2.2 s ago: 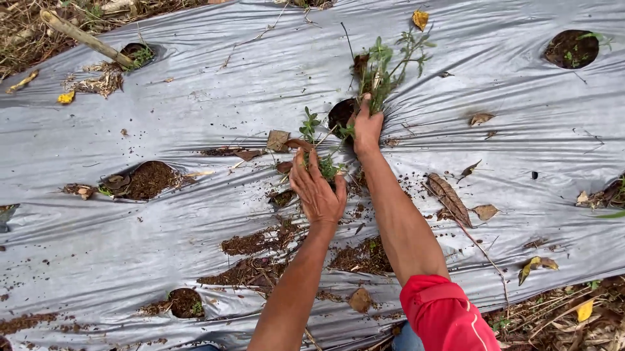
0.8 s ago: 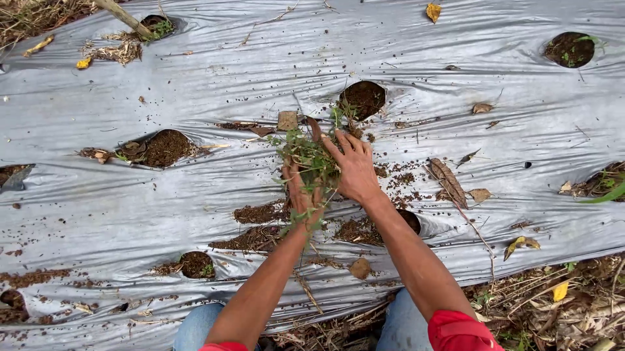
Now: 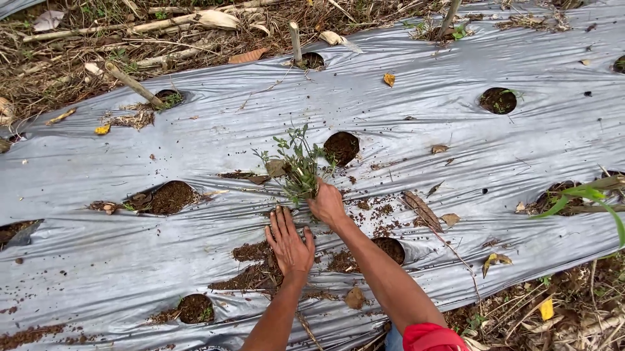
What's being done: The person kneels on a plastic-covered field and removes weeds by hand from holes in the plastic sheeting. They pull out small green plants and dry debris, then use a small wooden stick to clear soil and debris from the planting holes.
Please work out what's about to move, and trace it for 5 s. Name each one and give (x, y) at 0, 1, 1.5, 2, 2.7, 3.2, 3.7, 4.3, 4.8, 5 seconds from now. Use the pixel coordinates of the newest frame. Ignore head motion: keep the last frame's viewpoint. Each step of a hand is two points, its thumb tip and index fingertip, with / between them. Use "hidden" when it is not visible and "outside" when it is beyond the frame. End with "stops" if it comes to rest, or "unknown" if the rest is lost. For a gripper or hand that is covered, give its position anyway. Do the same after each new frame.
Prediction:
bunch of leafy green weeds: (302, 171) (327, 165) (328, 166) (328, 166) (333, 173) (383, 199) outside outside stops
right hand: (308, 201)/(315, 181) (320, 202)/(322, 206) (318, 200)/(324, 199) (323, 204)/(322, 189) (319, 188)/(323, 200) (378, 215)/(374, 219) outside (337, 166)/(345, 161) (354, 145)/(349, 151) (359, 146)/(352, 150)

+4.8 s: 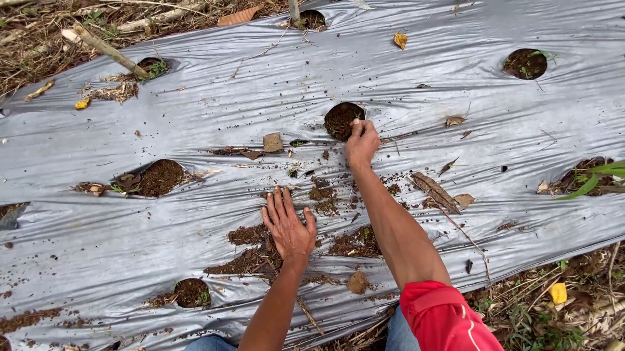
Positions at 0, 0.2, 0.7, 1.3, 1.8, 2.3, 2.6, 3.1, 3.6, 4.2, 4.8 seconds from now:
long dry brown leaf: (436, 192) (436, 192) (436, 192) (410, 191) (582, 290) hidden hidden hidden hidden (516, 331) (516, 331)
thin reddish twig: (469, 239) (469, 239) (469, 239) (469, 239) (477, 243) (483, 247) (487, 250) (494, 254) (490, 251) (479, 249) hidden
long-leaved green corn seedling: (600, 175) (600, 175) (600, 175) (600, 175) (600, 175) (600, 175) (600, 175) (594, 186) (603, 232) (604, 332) (604, 332)
left hand: (305, 210)/(285, 190) (306, 211)/(285, 191) (304, 210)/(285, 191) (307, 212)/(288, 191) (310, 213)/(291, 195) (502, 272)/(495, 226) (502, 287)/(502, 226) (507, 286)/(507, 225) (505, 286)/(508, 224) (498, 259)/(499, 223) outside/(498, 321)
right hand: (359, 121)/(353, 127) (365, 122)/(357, 127) (483, 237)/(511, 231) (415, 202)/(419, 192) (533, 290)/(554, 301) (562, 287)/(564, 279) (578, 199)/(596, 191) (584, 180)/(575, 183) (623, 204)/(613, 199) (562, 276)/(582, 262) outside

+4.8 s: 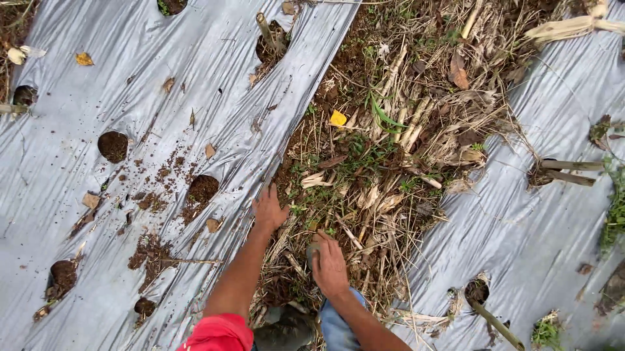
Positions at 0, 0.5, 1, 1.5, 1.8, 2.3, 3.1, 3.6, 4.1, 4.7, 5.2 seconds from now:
cut corn stalk stub: (281, 41) (281, 41) (281, 41) (281, 41) (281, 41) (281, 41) (279, 41) (312, 63) (283, 23) (309, 58) (328, 84)
left hand: (291, 207)/(273, 184) (262, 225)/(260, 233) (305, 183)/(309, 184) (309, 105)/(307, 105) (300, 101)/(289, 120) (300, 104)/(303, 119) (297, 80)/(251, 72) (291, 86)/(252, 76) (298, 79)/(251, 73) (305, 66)/(253, 74) (305, 66)/(252, 74)
right hand: (313, 250)/(313, 236) (360, 251)/(358, 239) (328, 71)/(321, 73) (335, 2)/outside (330, 14)/(321, 4) outside (272, 46)/(272, 50) (290, 55)/(290, 63) (275, 26)/(276, 36) (309, 49)/(304, 35) (252, 32)/(262, 36)

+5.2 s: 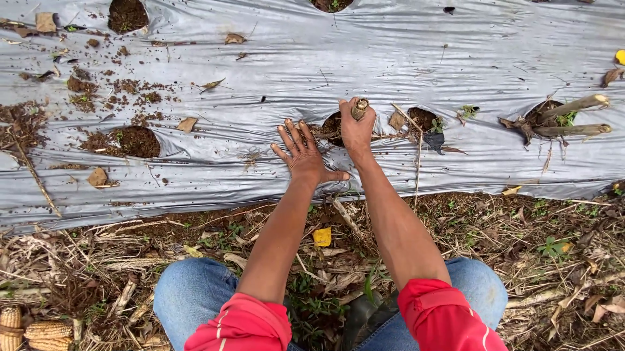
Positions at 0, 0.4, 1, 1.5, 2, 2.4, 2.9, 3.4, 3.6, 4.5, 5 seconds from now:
cut corn stalk stub with root ball: (359, 109) (360, 134) (366, 128) (374, 122) (402, 145) (308, 137) (391, 131) (416, 152) (425, 192) (416, 249) (416, 249)
left hand: (347, 178)/(301, 125) (343, 178)/(301, 123) (347, 177)/(301, 124) (347, 177)/(302, 126) (345, 176)/(299, 124) (327, 158)/(301, 126) (351, 179)/(311, 143) (347, 179)/(306, 129) (349, 178)/(317, 144) (482, 188)/(496, 145) (476, 203)/(499, 144)
right hand: (342, 101)/(345, 115) (343, 115)/(349, 134) (352, 115)/(356, 134) (357, 110)/(361, 126) (405, 125)/(400, 138) (299, 118)/(301, 134) (379, 100)/(377, 112) (406, 136)/(400, 156) (425, 176)/(417, 197) (557, 220)/(563, 208) (577, 155)/(594, 151)

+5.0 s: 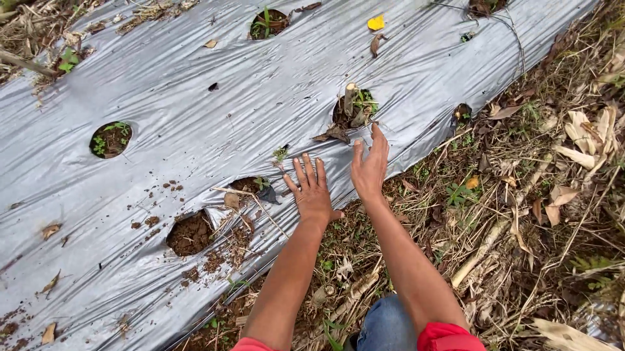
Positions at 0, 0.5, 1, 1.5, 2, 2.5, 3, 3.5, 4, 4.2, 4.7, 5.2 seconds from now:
cut corn stalk stub with frayed tip: (360, 115) (359, 112) (367, 94) (362, 123) (362, 117) (360, 122) (363, 124) (392, 116) (365, 122) (358, 118) (360, 125) (363, 122)
left hand: (343, 215)/(317, 159) (342, 215)/(317, 159) (336, 207)/(317, 156) (333, 199)/(319, 156) (343, 213)/(319, 158) (344, 187)/(320, 139) (349, 186)/(325, 137) (349, 186)/(326, 136) (351, 186)/(326, 136) (350, 187)/(326, 136) (348, 188)/(325, 136) (352, 185)/(326, 135)
right hand: (360, 140)/(374, 126) (346, 114)/(354, 114) (352, 103)/(366, 105) (350, 127)/(351, 129) (349, 106)/(355, 107) (349, 111)/(350, 118) (352, 115)/(353, 121) (365, 109)/(360, 121) (351, 116)/(349, 123) (353, 111)/(350, 119) (354, 113)/(351, 122) (349, 128)/(364, 128)

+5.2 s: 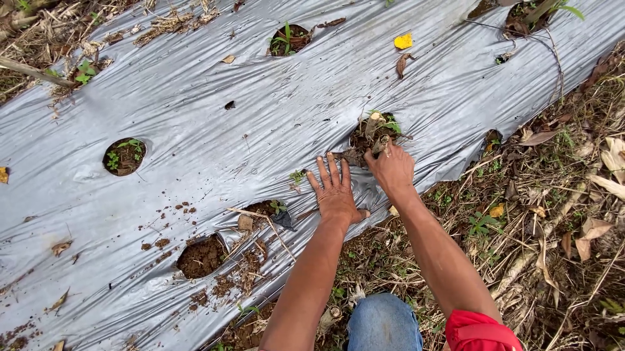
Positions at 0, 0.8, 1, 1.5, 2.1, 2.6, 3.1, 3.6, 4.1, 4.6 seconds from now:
cut corn stalk stub with frayed tip: (383, 146) (367, 149) (367, 152) (378, 155) (374, 151) (381, 163) (384, 168) (465, 227) (500, 240) (500, 240)
cut corn stalk stub with pale tip: (373, 124) (373, 124) (373, 124) (373, 124) (373, 124) (373, 124) (373, 124) (373, 124) (374, 128) (378, 156)
left hand: (368, 214)/(343, 160) (368, 215)/(342, 160) (369, 216)/(344, 161) (368, 216)/(343, 161) (367, 218)/(344, 163) (368, 220)/(343, 167) (367, 219)/(343, 168) stops
right hand: (368, 152)/(383, 153) (369, 159)/(379, 161) (373, 161)/(380, 162) (373, 156)/(377, 164) (368, 154)/(375, 161) (371, 153)/(374, 160) (375, 159)/(377, 172) (452, 185)/(441, 192) (360, 131)/(369, 131) (365, 134)/(369, 155)

